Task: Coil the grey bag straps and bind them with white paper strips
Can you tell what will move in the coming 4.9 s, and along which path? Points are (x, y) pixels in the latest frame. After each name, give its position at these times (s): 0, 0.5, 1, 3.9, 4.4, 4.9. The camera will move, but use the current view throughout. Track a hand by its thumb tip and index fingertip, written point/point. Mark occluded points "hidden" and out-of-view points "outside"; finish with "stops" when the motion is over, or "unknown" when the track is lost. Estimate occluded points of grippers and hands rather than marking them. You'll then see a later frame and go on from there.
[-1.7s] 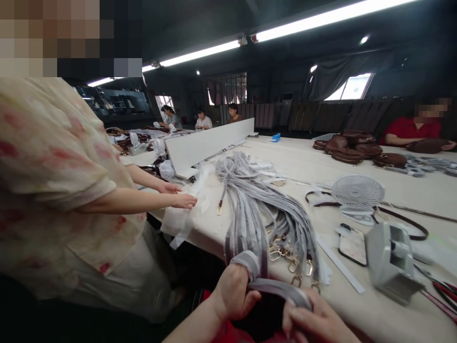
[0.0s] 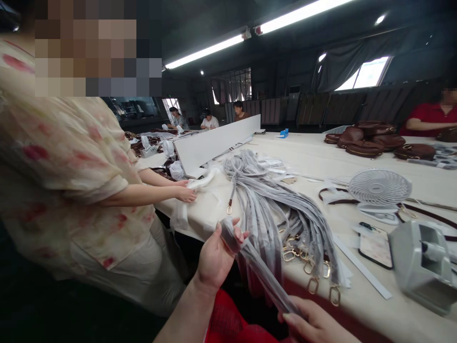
grey sleeved bag strap: (241, 248) (273, 280) (273, 296) hidden hidden outside
white paper strip: hidden hidden hidden (344, 247) (346, 243) (317, 285)
left hand: (221, 222)/(238, 220) (286, 299)/(272, 283) (265, 267)/(284, 325) unknown
right hand: (282, 317)/(277, 321) (307, 291)/(299, 292) (289, 300)/(273, 303) (358, 261)/(357, 266) (365, 259)/(360, 258) (343, 285)/(334, 297)

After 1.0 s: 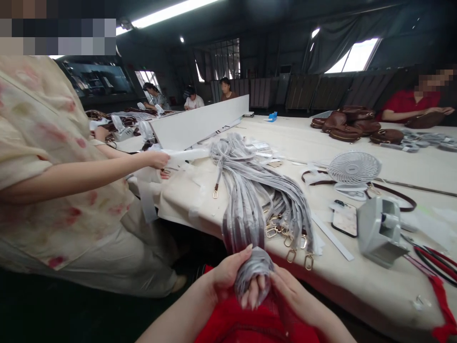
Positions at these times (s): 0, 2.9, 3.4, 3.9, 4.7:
grey sleeved bag strap: (254, 270) hidden hidden (277, 305) (257, 334)
white paper strip: hidden (319, 222) (321, 218) (294, 256) hidden
right hand: (268, 272)/(254, 275) (330, 233)/(328, 237) (335, 231)/(332, 231) (316, 254)/(308, 265) (267, 309)/(266, 315)

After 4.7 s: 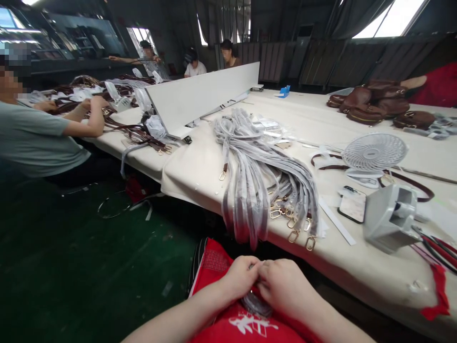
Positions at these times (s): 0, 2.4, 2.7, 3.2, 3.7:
grey sleeved bag strap: (256, 301) (274, 295) (263, 299) stops
left hand: (265, 263)/(262, 278) (271, 273)/(274, 276) (265, 266)/(264, 281) (269, 267)/(265, 281) (266, 273)/(262, 263)
right hand: (267, 282)/(265, 286) (258, 255)/(267, 265) (267, 252)/(272, 263) (269, 266)/(270, 272) (263, 273)/(270, 272)

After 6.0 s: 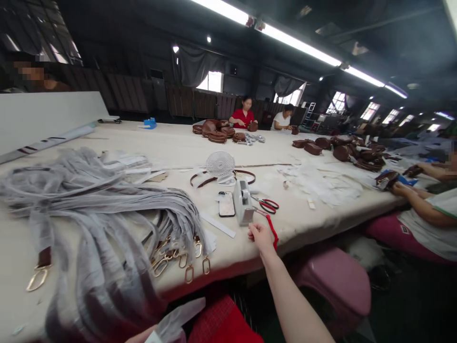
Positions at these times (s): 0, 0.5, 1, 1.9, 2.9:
grey sleeved bag strap: hidden (174, 317) (155, 337) outside outside
white paper strip: hidden (169, 336) outside outside outside
right hand: (249, 220)/(250, 229) (188, 313)/(190, 327) outside outside (151, 340)/outside

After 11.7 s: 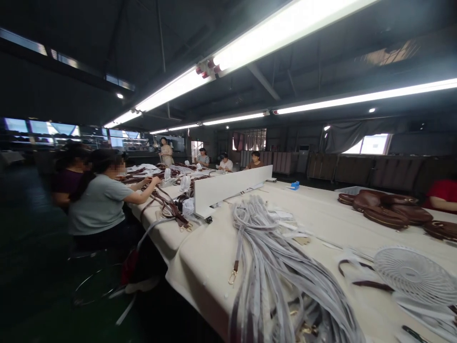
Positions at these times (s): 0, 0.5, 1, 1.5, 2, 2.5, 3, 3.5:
grey sleeved bag strap: hidden outside outside outside (251, 333) outside outside outside

